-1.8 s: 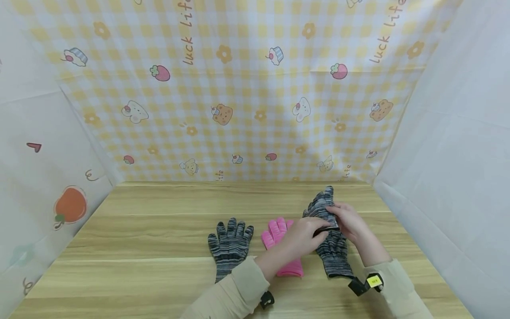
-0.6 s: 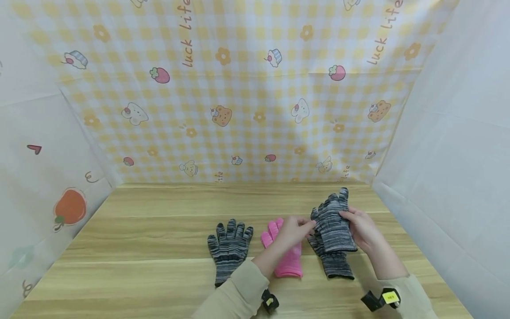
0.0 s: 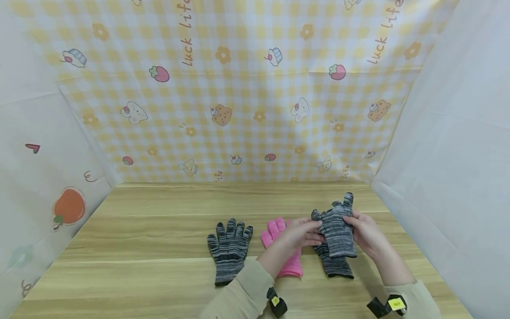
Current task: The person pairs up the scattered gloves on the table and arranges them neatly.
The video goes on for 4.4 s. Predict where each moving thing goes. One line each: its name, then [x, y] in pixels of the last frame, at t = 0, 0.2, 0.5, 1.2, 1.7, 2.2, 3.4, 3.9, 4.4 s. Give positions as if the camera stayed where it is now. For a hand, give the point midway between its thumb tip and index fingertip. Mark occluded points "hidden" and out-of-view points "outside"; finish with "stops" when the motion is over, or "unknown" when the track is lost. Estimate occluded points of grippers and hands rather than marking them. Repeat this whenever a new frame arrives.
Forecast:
gray and black striped glove: [337, 232] [337, 235] [338, 238] [335, 245] [334, 247] [334, 248] [331, 244] stops
left hand: [319, 223] [323, 225] [319, 224] [317, 233] [314, 238] [313, 239] [312, 234] [310, 239] [307, 236]
right hand: [339, 215] [338, 221] [339, 226] [338, 237] [336, 236] [340, 239] [327, 263] [325, 270] [326, 272]

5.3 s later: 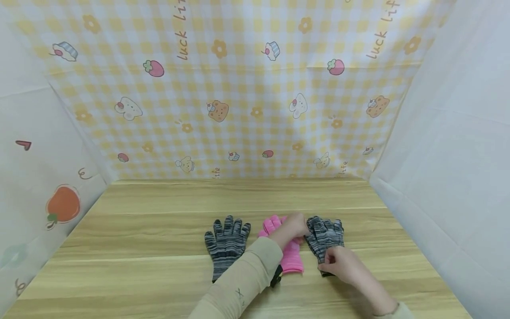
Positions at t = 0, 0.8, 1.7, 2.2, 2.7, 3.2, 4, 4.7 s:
left hand: [305, 235] [304, 234] [303, 233] [304, 223] unknown
right hand: [322, 269] [341, 264] stops

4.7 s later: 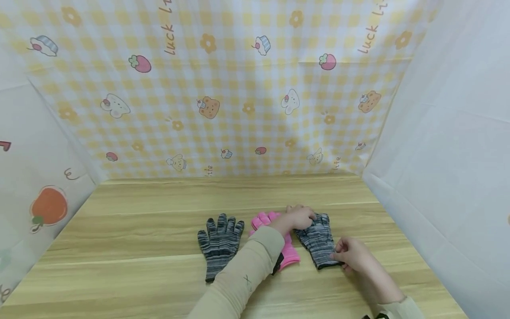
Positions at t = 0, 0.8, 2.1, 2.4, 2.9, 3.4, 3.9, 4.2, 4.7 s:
left hand: [312, 221] [317, 220] [315, 219] [314, 221] [314, 220] [314, 219] [315, 230] [320, 245] [320, 264]
right hand: [333, 257] [333, 257] [332, 257] [333, 257] [332, 257] [331, 258] [337, 251] [337, 237] [327, 217]

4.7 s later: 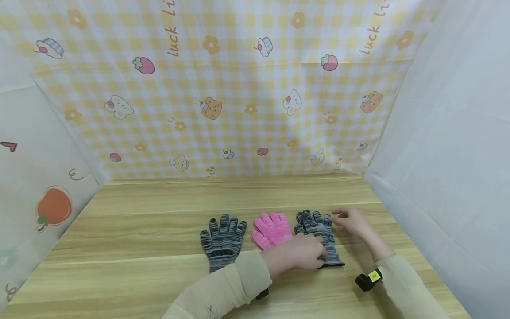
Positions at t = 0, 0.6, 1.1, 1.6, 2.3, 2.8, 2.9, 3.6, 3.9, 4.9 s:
left hand: [323, 264] [320, 266] [318, 267] [319, 266] [320, 262] [306, 245] [301, 241] [271, 226] [261, 227] [249, 234]
right hand: [329, 217] [325, 219] [326, 219] [328, 218] [327, 216] [327, 213] [325, 213] [311, 222] [305, 228] [291, 257]

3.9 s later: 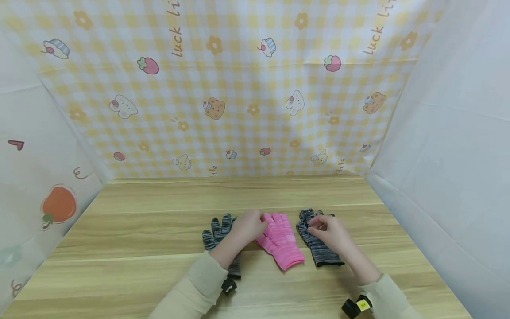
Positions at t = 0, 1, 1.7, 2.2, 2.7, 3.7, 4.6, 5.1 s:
left hand: [263, 227] [251, 234] [252, 233] [251, 228] [251, 227] [262, 228] [261, 223] [256, 218]
right hand: [307, 229] [292, 257] [289, 265] [284, 267] [282, 267] [283, 268] [280, 264] [288, 247]

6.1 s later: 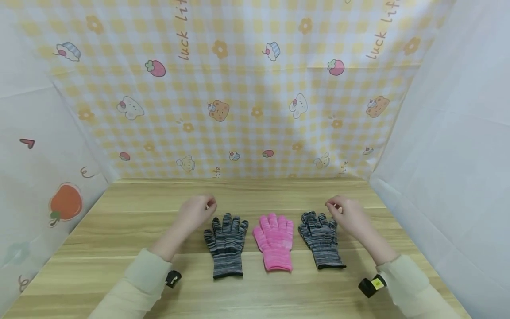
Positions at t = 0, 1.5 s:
left hand: [212, 208] [194, 185]
right hand: [325, 206] [328, 187]

